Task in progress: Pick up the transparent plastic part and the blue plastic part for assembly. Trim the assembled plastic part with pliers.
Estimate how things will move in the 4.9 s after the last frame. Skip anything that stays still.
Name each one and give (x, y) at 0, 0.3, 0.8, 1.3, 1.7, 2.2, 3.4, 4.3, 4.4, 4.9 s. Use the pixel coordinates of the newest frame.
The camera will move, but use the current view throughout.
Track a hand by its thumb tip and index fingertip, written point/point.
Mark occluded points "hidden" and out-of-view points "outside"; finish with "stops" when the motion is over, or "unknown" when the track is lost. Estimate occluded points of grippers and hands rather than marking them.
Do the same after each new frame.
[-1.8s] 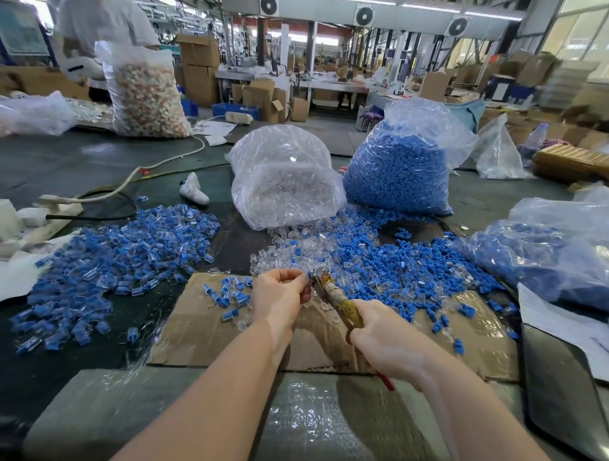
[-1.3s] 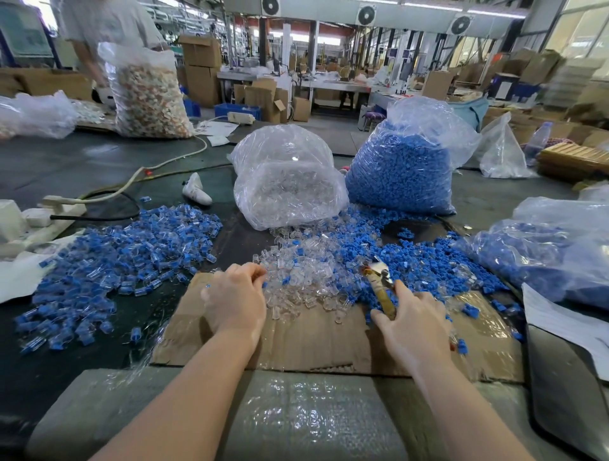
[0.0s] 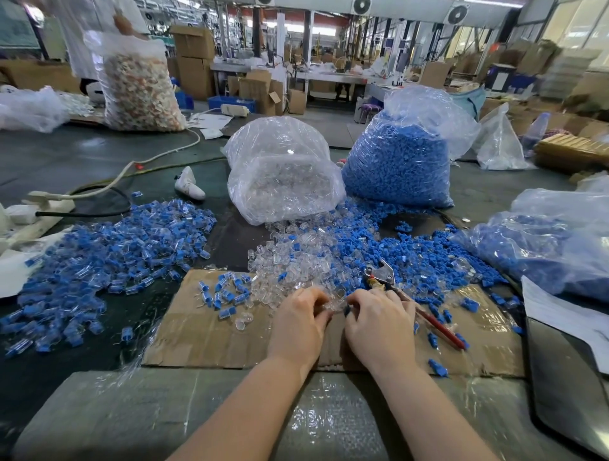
blue plastic part: hidden hidden hidden (337, 300) (337, 299) (330, 293) (326, 300) stops
left hand: (331, 304)/(331, 293) (320, 297)/(330, 274) (318, 295)/(325, 289) (323, 299)/(326, 286) (322, 297)/(327, 288) (315, 293)/(318, 296) (319, 295)/(322, 295) (318, 294)/(325, 293) (317, 295)/(327, 292) (322, 296)/(326, 293)
right hand: (349, 299)/(346, 298) (348, 292)/(341, 288) (346, 298)/(342, 290) (348, 298)/(339, 292) (345, 295)/(339, 291) (336, 294)/(339, 302) (330, 304)/(336, 312) (326, 308)/(330, 300) (328, 307)/(326, 292) (343, 299)/(349, 281)

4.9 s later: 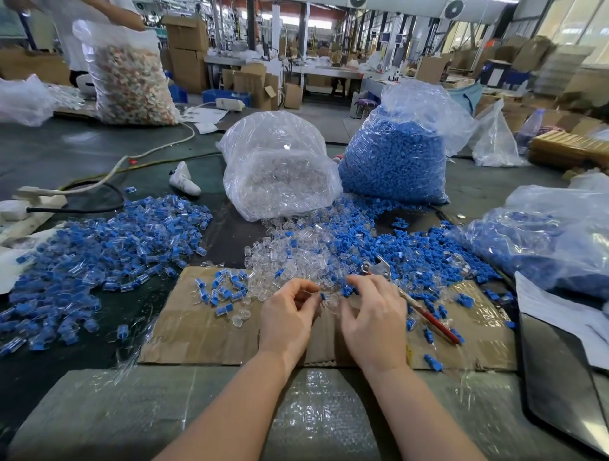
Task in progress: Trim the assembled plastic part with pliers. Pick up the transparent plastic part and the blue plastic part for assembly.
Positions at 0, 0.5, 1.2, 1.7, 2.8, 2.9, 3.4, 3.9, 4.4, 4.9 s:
red and yellow handled pliers: (403, 296) (384, 283) (345, 292) (347, 291) (367, 282) (377, 278) (385, 279) (392, 272) stops
transparent plastic part: (319, 296) (314, 284) (305, 266) (306, 267) (308, 273) hidden hidden hidden hidden hidden
blue plastic part: (323, 297) (320, 285) (310, 264) (310, 265) (311, 272) hidden hidden hidden hidden hidden
left hand: (320, 293)/(324, 290) (316, 284)/(319, 280) (302, 266)/(305, 262) (301, 267)/(304, 264) (304, 270)/(308, 264) (307, 274)/(312, 270) (324, 295)/(326, 286) (306, 281)/(304, 274) (243, 262)/(246, 259) (344, 306)/(344, 283)
right hand: (340, 296)/(346, 278) (377, 293)/(398, 295) (352, 317)/(350, 311) (349, 313)/(341, 311) (343, 297)/(351, 298) (358, 292)/(378, 274) (369, 289)/(400, 265) (370, 305)/(363, 290) (379, 295)/(374, 297) (374, 291)/(362, 292)

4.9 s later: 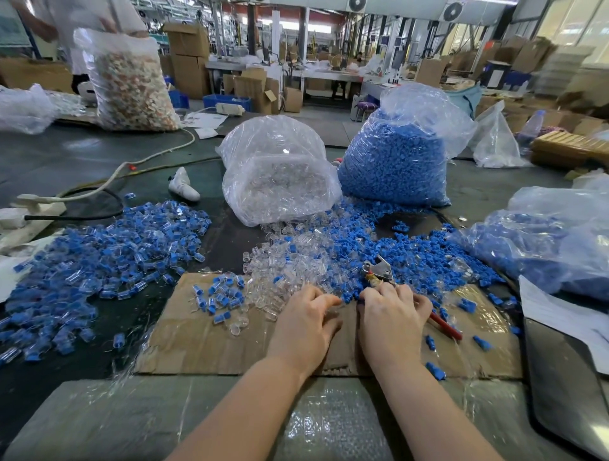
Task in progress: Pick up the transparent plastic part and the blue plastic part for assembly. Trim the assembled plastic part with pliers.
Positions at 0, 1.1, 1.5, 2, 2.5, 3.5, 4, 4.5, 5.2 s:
blue plastic part: hidden hidden (337, 299) (333, 300) (325, 302) (324, 307) stops
left hand: (344, 312)/(344, 289) (322, 302)/(327, 288) (319, 302)/(327, 297) (322, 306)/(330, 297) (312, 300)/(319, 296) (314, 301)/(327, 295) (315, 302)/(325, 298) (317, 303)/(321, 298) (317, 301)/(320, 296)
right hand: (374, 297)/(362, 298) (359, 312)/(347, 295) (345, 302)/(340, 300) (339, 301)/(339, 303) (330, 305)/(335, 312) (320, 314)/(319, 295) (323, 311)/(331, 316) (322, 312)/(330, 317) (353, 294)/(365, 281)

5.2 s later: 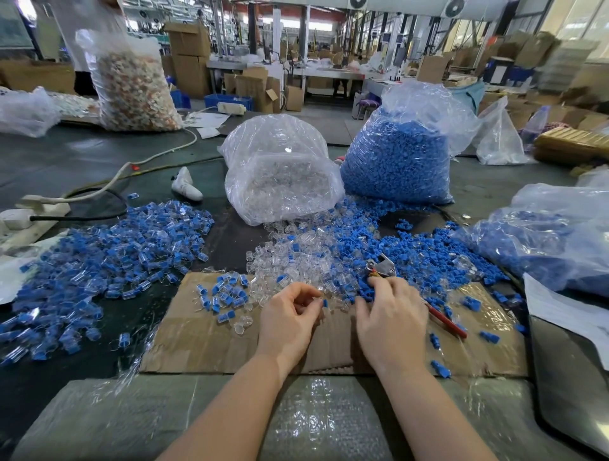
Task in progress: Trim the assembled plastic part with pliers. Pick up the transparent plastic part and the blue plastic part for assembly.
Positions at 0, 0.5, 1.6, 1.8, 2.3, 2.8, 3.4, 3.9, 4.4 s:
red and yellow handled pliers: (388, 277) (390, 285) (346, 296) (347, 296) (355, 294) (393, 286) (397, 280) (406, 286) (406, 286)
transparent plastic part: (321, 301) (322, 295) (306, 267) (307, 267) (309, 269) hidden hidden hidden hidden
blue plastic part: (324, 303) (327, 296) (310, 266) (311, 266) (312, 267) hidden hidden hidden hidden
left hand: (321, 299)/(324, 295) (320, 294)/(323, 290) (302, 265)/(303, 263) (303, 266)/(304, 263) (305, 268)/(305, 263) (249, 267)/(257, 260) (336, 296)/(337, 283) (328, 297)/(335, 288) (335, 307)/(337, 295)
right hand: (357, 292)/(369, 279) (381, 300)/(409, 290) (349, 316)/(350, 313) (348, 317)/(349, 313) (355, 319)/(353, 309) (376, 294)/(406, 266) (377, 296)/(397, 272) (372, 291)/(364, 295) (349, 302)/(349, 298)

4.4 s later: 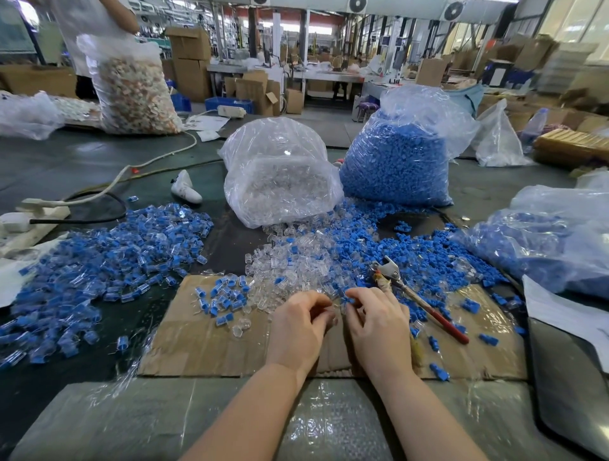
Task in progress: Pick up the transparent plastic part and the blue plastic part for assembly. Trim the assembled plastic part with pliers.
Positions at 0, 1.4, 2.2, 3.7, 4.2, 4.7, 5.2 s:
red and yellow handled pliers: (406, 296) (406, 296) (406, 296) (398, 291) (387, 286) (353, 310) (355, 309)
transparent plastic part: (334, 308) (326, 305) (327, 306) (327, 307) (323, 294) (310, 278) (311, 275)
blue plastic part: (345, 300) (335, 306) (332, 308) (331, 309) (327, 295) (314, 277) (315, 273)
left hand: (333, 309)/(335, 298) (326, 306)/(331, 300) (324, 306)/(332, 300) (327, 307)/(331, 303) (321, 298)/(323, 293) (308, 279)/(309, 274) (307, 276)/(307, 271)
right hand: (347, 305)/(347, 301) (338, 310)/(343, 318) (332, 314)/(338, 317) (383, 296)/(420, 279) (383, 291)/(400, 296) (359, 331)/(360, 331) (361, 328)/(354, 323)

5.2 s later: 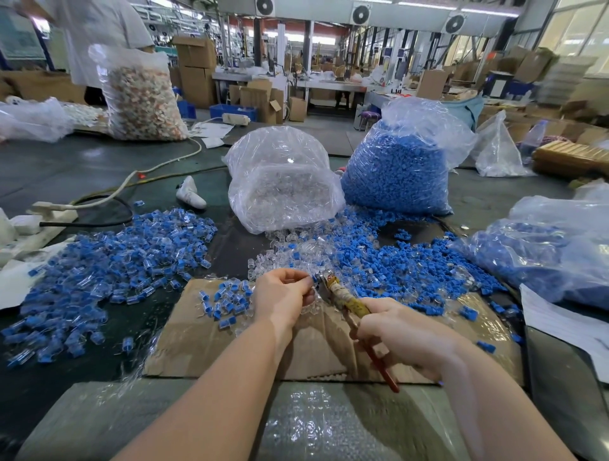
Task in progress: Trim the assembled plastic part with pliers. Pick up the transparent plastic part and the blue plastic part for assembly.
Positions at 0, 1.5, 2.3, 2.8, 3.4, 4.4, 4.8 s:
red and yellow handled pliers: (354, 308) (356, 310) (387, 298) (397, 302) stops
left hand: (308, 280)/(308, 276) (307, 279)/(308, 273) (240, 281)/(257, 263) (321, 291)/(327, 282) (333, 305)/(336, 298) (328, 304)/(332, 301) (321, 301)/(327, 299)
right hand: (360, 333)/(353, 327) (358, 341)/(345, 335) (369, 307)/(397, 277) (370, 310)/(367, 291) (343, 301)/(339, 303) (341, 303)/(344, 310) (338, 313)/(341, 319)

